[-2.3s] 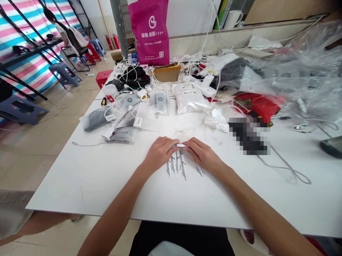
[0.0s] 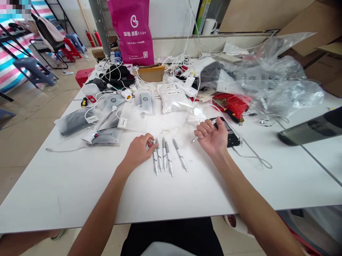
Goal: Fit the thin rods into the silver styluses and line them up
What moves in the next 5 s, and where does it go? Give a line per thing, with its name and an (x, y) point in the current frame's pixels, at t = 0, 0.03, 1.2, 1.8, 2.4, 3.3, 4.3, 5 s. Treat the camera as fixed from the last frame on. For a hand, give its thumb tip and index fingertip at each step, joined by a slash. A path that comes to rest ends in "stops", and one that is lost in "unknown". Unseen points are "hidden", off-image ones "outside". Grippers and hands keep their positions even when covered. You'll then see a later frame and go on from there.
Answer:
silver stylus with grey grip: (202, 133) (203, 134) (203, 133) (180, 129) (180, 147) hidden hidden hidden
silver stylus with grey grip: (155, 159) (155, 159) (154, 148) (156, 137) (159, 139) (165, 142) (166, 144) (168, 142)
left hand: (157, 145)/(154, 143) (157, 145)/(154, 143) (151, 136)/(152, 137) (142, 130)/(144, 127) (148, 132)/(149, 132) (161, 141)/(156, 133) (165, 141)/(162, 146) (162, 139)/(158, 146)
right hand: (218, 115)/(214, 129) (218, 115)/(215, 130) (218, 114)/(211, 128) (181, 135)/(182, 129) (181, 144)/(187, 146) (173, 147)/(173, 149) (175, 146)/(171, 146) (174, 145)/(172, 143)

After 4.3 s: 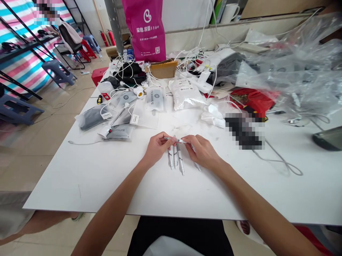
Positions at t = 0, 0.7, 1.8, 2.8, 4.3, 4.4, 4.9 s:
left hand: (177, 138)/(173, 143) (173, 136)/(169, 143) (179, 146)/(179, 144) (177, 144)/(177, 142) (174, 140)/(174, 133) (173, 139)/(171, 127) (172, 137)/(171, 132)
right hand: (187, 144)/(182, 144) (185, 142)/(184, 140) (183, 145)/(181, 144) (186, 143)/(181, 142) (189, 140)/(182, 137) stops

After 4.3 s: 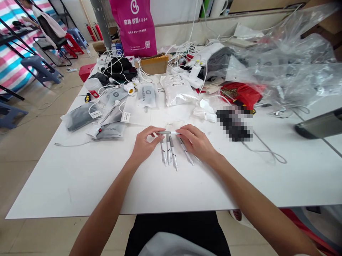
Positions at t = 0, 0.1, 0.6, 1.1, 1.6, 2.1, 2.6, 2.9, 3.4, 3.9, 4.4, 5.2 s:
silver stylus with grey grip: (172, 132) (172, 132) (174, 133) (176, 136) (207, 129) (221, 128) (200, 120) (194, 139) (191, 155) (195, 157) stops
silver stylus with grey grip: (164, 150) (164, 150) (164, 150) (164, 150) (164, 150) (164, 150) (154, 142) (141, 149) (137, 147) (150, 133) (171, 129) (175, 135)
left hand: (166, 137)/(166, 130) (165, 136)/(163, 124) (164, 133)/(163, 129) (164, 133)/(163, 134) (161, 131)/(161, 130) (164, 137)/(164, 134) (159, 141)/(161, 134) (157, 131)/(159, 129) (150, 127)/(151, 125) (155, 128)/(156, 123) (164, 133)/(159, 125) (167, 134)/(163, 137)
right hand: (181, 136)/(175, 134) (181, 136)/(176, 133) (181, 135)/(175, 132) (180, 131)/(182, 140) (224, 103)/(217, 119) (239, 107)/(231, 123) (222, 105)/(208, 116) (196, 144)/(191, 139) (190, 161)/(186, 147) (169, 134)/(168, 135) (175, 137)/(178, 140) (173, 138)/(173, 135)

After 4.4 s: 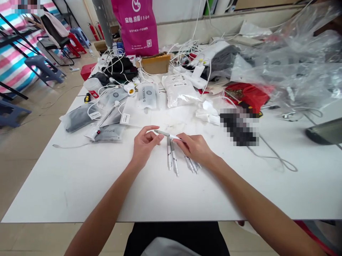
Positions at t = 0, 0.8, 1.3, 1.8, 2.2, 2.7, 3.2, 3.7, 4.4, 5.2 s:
silver stylus with grey grip: (171, 137) (175, 140) (180, 139) (187, 136) stops
thin dark rod: hidden hidden (169, 135) (171, 129) (170, 130) stops
grey stylus grip section: hidden hidden (153, 132) (144, 127) (140, 124) (145, 127) (148, 129) (147, 128) (150, 128) (154, 131)
left hand: (164, 137)/(159, 127) (167, 137)/(163, 140) (162, 134)/(158, 134) (139, 121)/(146, 123) (138, 121)/(143, 120) (149, 126)/(152, 122) (153, 129)/(156, 126) (152, 127)/(156, 126) (157, 131)/(150, 119) (159, 134)/(156, 122)
right hand: (176, 141)/(179, 143) (174, 142)/(174, 139) (175, 141)/(174, 138) (182, 134)/(180, 133) (182, 135)/(179, 134) stops

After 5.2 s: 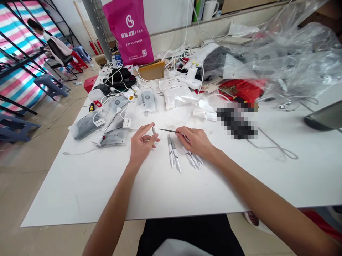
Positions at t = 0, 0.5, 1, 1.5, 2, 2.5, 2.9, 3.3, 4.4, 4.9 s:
left hand: (159, 134)/(156, 123) (159, 134)/(156, 125) (158, 134)/(157, 124) (161, 133)/(159, 129) (159, 132)/(157, 129) (157, 133)/(157, 132) (156, 133)/(156, 130) (157, 134)/(156, 128) (154, 133)/(154, 128) (150, 133)/(155, 130)

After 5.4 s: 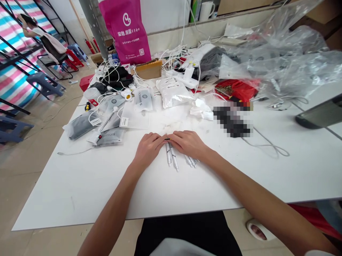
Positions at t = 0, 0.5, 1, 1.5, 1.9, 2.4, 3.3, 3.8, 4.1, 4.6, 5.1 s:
silver stylus with grey grip: (176, 141) (177, 133) (175, 135) (175, 139) (176, 139) (178, 137) (174, 135) (174, 133) (176, 131) (187, 124) (190, 141)
thin dark rod: (166, 139) (153, 132) (158, 135) (157, 136) (156, 135) (160, 136) (158, 135) (160, 137) (159, 135) (156, 133) (152, 133)
left hand: (165, 142)/(168, 136) (155, 134)/(158, 134) (163, 135)/(163, 130) (165, 137)/(163, 131) (163, 135)/(162, 130) (166, 136)/(166, 135) (163, 135)/(165, 133) (166, 137)/(168, 136) (164, 136)/(165, 134) (161, 134)/(162, 132) (158, 133)/(159, 130)
right hand: (171, 140)/(169, 139) (175, 133)/(170, 131) (171, 137)/(168, 133) (171, 139)/(168, 138) (170, 138)/(166, 136) (171, 138)/(169, 134) (172, 135)/(170, 136) (172, 137)/(170, 132) (176, 136)/(177, 128) (187, 120)/(186, 121) (183, 158)/(187, 149)

